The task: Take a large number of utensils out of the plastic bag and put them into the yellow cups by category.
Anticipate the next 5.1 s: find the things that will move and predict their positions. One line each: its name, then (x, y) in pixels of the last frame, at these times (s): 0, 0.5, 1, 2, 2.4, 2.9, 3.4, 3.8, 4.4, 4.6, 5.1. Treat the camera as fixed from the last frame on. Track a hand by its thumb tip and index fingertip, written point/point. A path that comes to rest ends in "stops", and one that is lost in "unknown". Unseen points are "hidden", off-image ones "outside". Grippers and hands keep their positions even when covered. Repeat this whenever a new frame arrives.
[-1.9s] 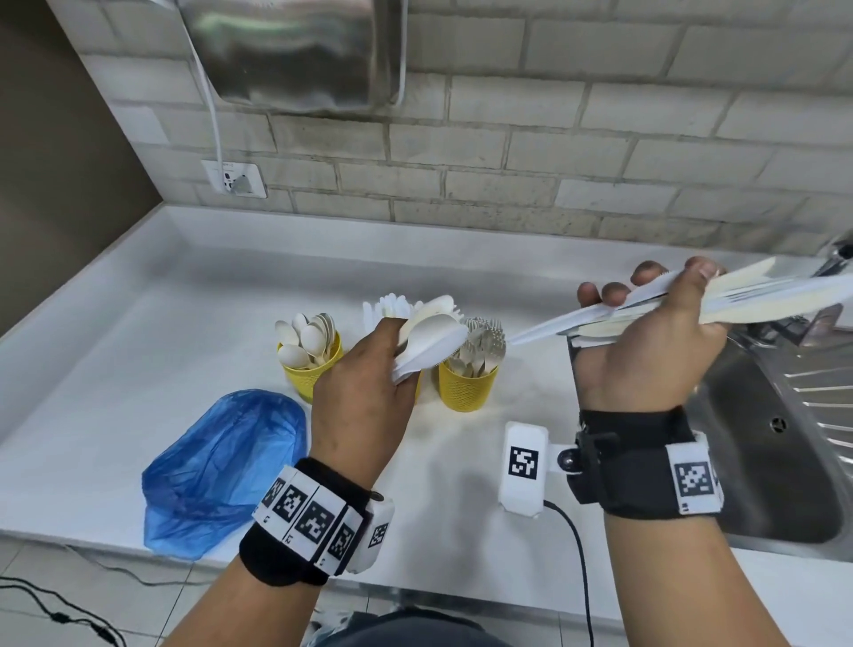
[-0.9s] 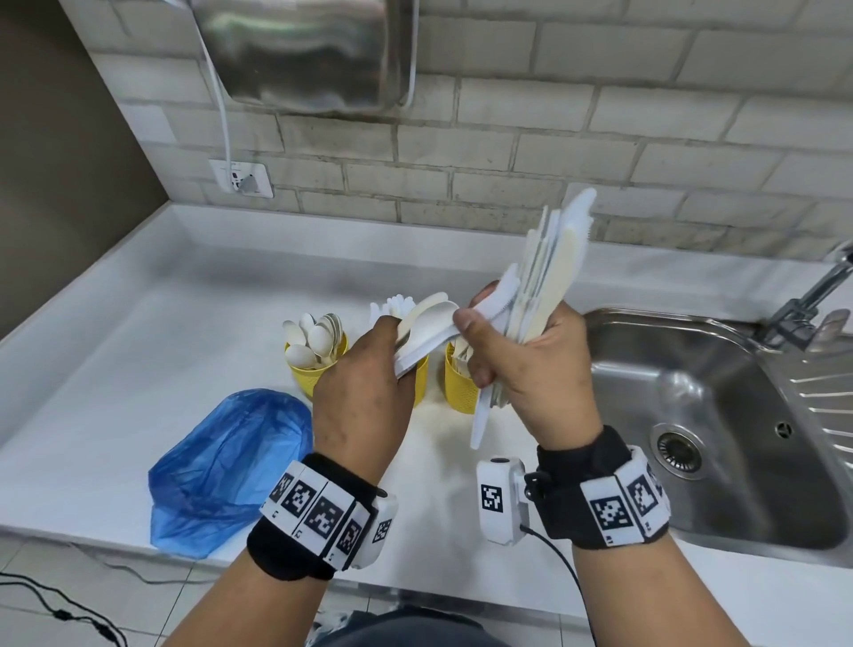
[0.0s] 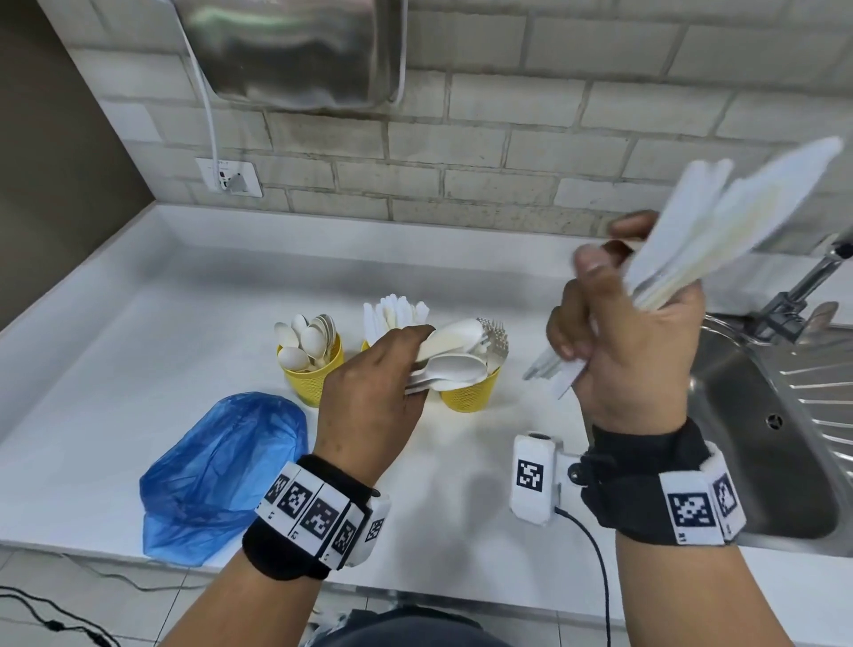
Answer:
bunch of white plastic knives: (693, 247) (487, 321) (549, 276) (657, 240) (512, 288) (579, 251) (641, 246) (642, 297) (535, 312) (528, 316) (507, 317)
bunch of white plastic spoons: (446, 363) (442, 370) (443, 372) (430, 334) (442, 363) (447, 375) (449, 373) (428, 343) (414, 353) (406, 358) (404, 350)
left hand: (416, 378)/(430, 331) (416, 378)/(432, 338) (451, 386)/(451, 362) (463, 355)/(490, 354) (474, 387)/(494, 378) (470, 404)/(495, 399) (473, 404)/(502, 397) (462, 370)/(455, 407) (452, 350)/(479, 376) (441, 356)/(461, 379) (440, 353)/(462, 366)
right hand: (584, 251)/(611, 247) (465, 355)/(468, 352) (492, 323)/(500, 321) (581, 237)/(590, 236) (484, 329)/(477, 327) (517, 283)/(519, 298) (572, 244)/(574, 267) (631, 255)/(630, 267) (478, 305)/(492, 304) (470, 310)/(477, 321) (455, 314)/(464, 332)

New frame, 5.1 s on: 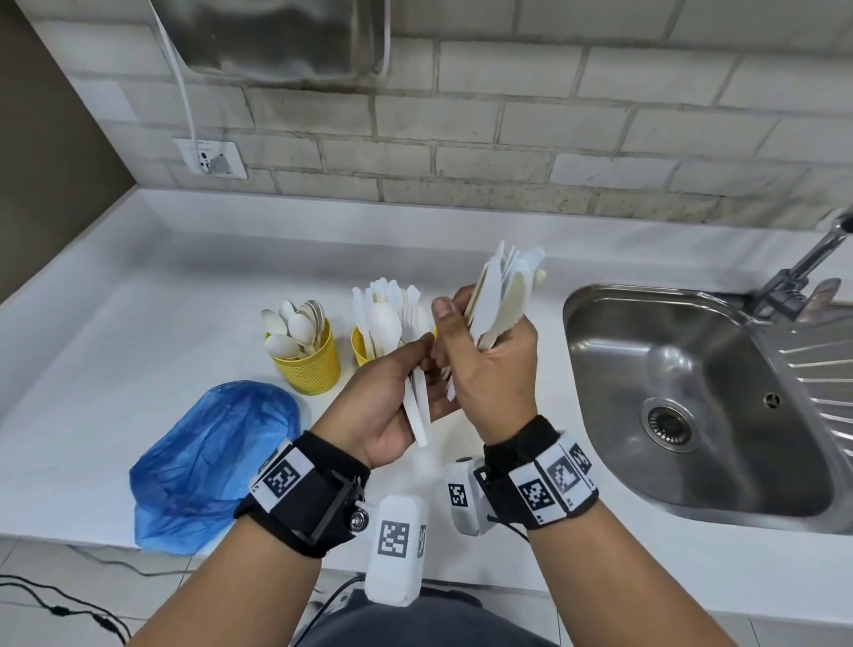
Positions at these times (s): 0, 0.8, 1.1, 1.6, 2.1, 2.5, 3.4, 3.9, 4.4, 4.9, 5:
bunch of white plastic knives: (497, 300) (498, 276) (410, 275) (376, 302) hidden hidden hidden hidden hidden hidden hidden
bunch of white plastic spoons: (393, 336) (302, 312) (270, 296) (260, 292) (264, 295) (233, 299) (225, 292) (253, 299) (261, 293) (267, 297) (278, 302)
white plastic fork: hidden hidden hidden hidden hidden hidden hidden (289, 285) (365, 274) (364, 289) (370, 287)
left hand: (429, 339)/(453, 352) (344, 319)/(339, 351) (312, 309)/(296, 357) (300, 310)/(272, 359) (297, 307)/(283, 361) (279, 313)/(303, 335) (266, 311)/(244, 361) (266, 319)/(299, 338) (278, 321)/(281, 346) (279, 320)/(297, 340) (282, 328)/(304, 346)
right hand: (442, 298)/(452, 317) (459, 272)/(460, 294) (380, 282)/(399, 305) (360, 315)/(382, 289) (349, 310)/(372, 275) (316, 262)/(298, 247) (295, 273)/(282, 252) (306, 256)/(303, 249) (410, 218)/(408, 216) (335, 256)/(329, 257) (327, 257)/(326, 274)

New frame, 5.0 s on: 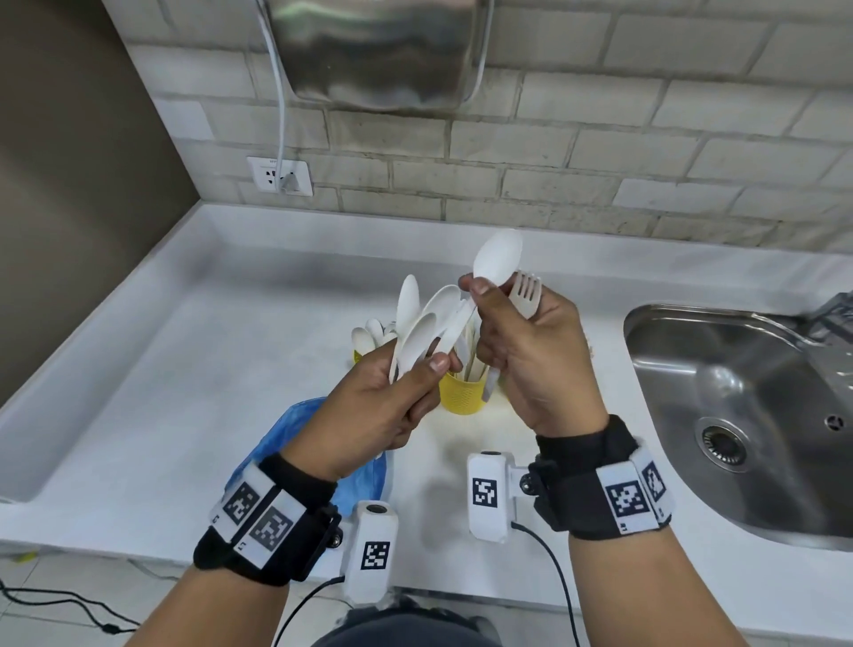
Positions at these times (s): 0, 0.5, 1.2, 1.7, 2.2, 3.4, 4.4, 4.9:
bunch of white plastic spoons: (426, 327) (420, 315) (538, 289) (442, 336) (461, 326) (444, 340) (394, 318) (400, 331)
white plastic fork: (517, 313) (491, 325) (581, 299) (479, 339) (497, 330) (483, 335) (609, 331) hidden
left hand: (436, 353)/(452, 370) (421, 336)/(451, 370) (425, 339)/(420, 371) (413, 317)/(425, 374) (417, 328)/(445, 339) (440, 380)/(442, 384) (402, 341)/(392, 333) (403, 346)/(406, 297)
right hand: (478, 284)/(467, 300) (469, 302)/(476, 334) (550, 272)/(553, 316) (443, 329)/(440, 330) (466, 315)/(461, 325) (453, 314)/(448, 316) (632, 305)/(626, 288) (582, 341)/(570, 318)

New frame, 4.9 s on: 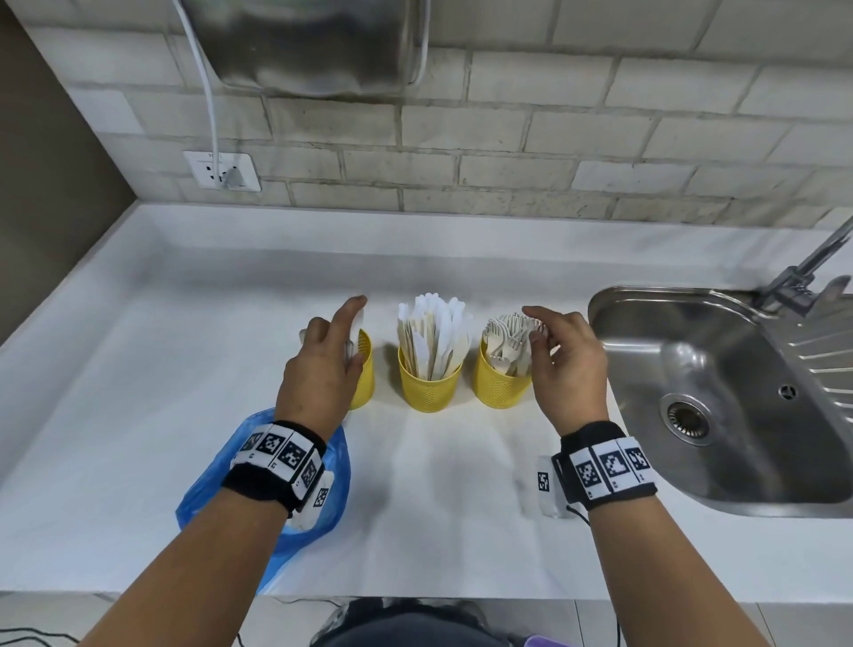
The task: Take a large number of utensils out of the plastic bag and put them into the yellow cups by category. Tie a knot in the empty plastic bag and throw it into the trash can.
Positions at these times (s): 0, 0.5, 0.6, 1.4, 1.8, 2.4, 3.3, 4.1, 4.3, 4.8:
blue plastic bag: (273, 491) (273, 491) (273, 491) (273, 491) (273, 491) (223, 500) (90, 506) outside outside outside
left hand: (359, 348)/(358, 297) (356, 357)/(351, 324) (373, 359)/(352, 315) (367, 372)/(306, 293) (286, 385)/(268, 345) (251, 471)/(264, 466) (234, 438)/(223, 394) (265, 451)/(268, 438) (236, 430)/(248, 436) (167, 464)/(202, 458)
right hand: (541, 333)/(529, 309) (540, 357)/(530, 330) (534, 358)/(541, 317) (488, 374)/(555, 317) (514, 362)/(519, 333) (292, 500)/(294, 446) (293, 459)/(281, 433) (251, 449)/(258, 351) (309, 432)/(276, 400) (312, 436)/(301, 402)

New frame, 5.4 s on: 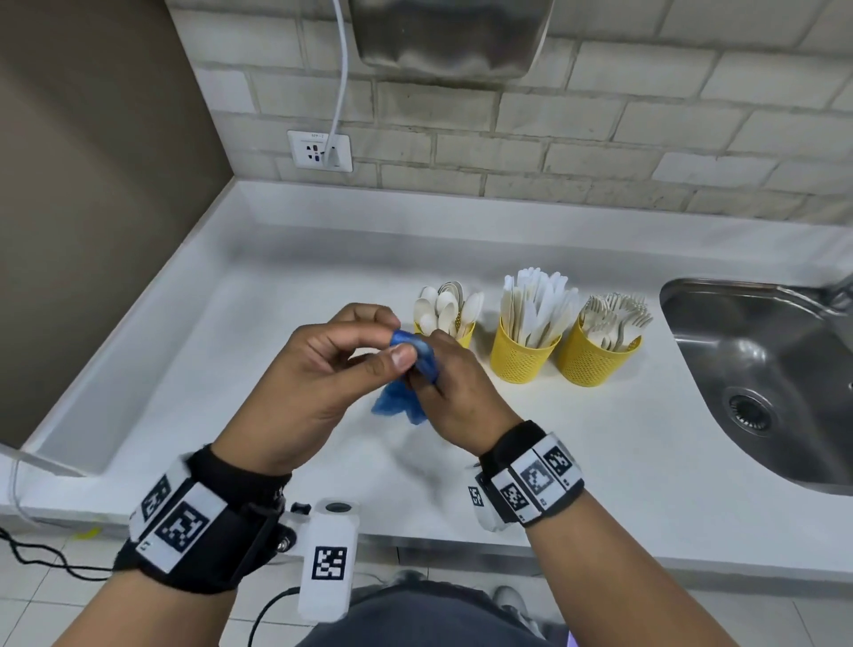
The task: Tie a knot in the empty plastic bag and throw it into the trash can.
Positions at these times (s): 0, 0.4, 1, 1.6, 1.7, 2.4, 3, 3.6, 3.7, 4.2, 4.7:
blue plastic bag: (407, 376) (381, 369) (418, 327) (390, 335) (412, 328) (375, 328) (422, 348) (426, 355) (427, 356) (424, 354) (547, 357)
left hand: (410, 357)/(417, 350) (355, 304)/(359, 303) (420, 337)/(433, 317) (361, 334)/(373, 332) (406, 373)/(414, 371) (364, 326)/(381, 324) (413, 347)/(415, 374) (423, 359)/(396, 326) (425, 361)/(419, 311) (410, 344)/(413, 342) (543, 383)/(553, 373)
right hand: (421, 373)/(407, 374) (393, 407)/(413, 412) (425, 313)/(414, 314) (425, 338)/(425, 353) (426, 289)/(421, 309) (416, 390)/(404, 389) (426, 322)/(419, 332) (428, 337)/(418, 339) (429, 335)/(422, 324) (424, 311)/(401, 331) (539, 333)/(529, 358)

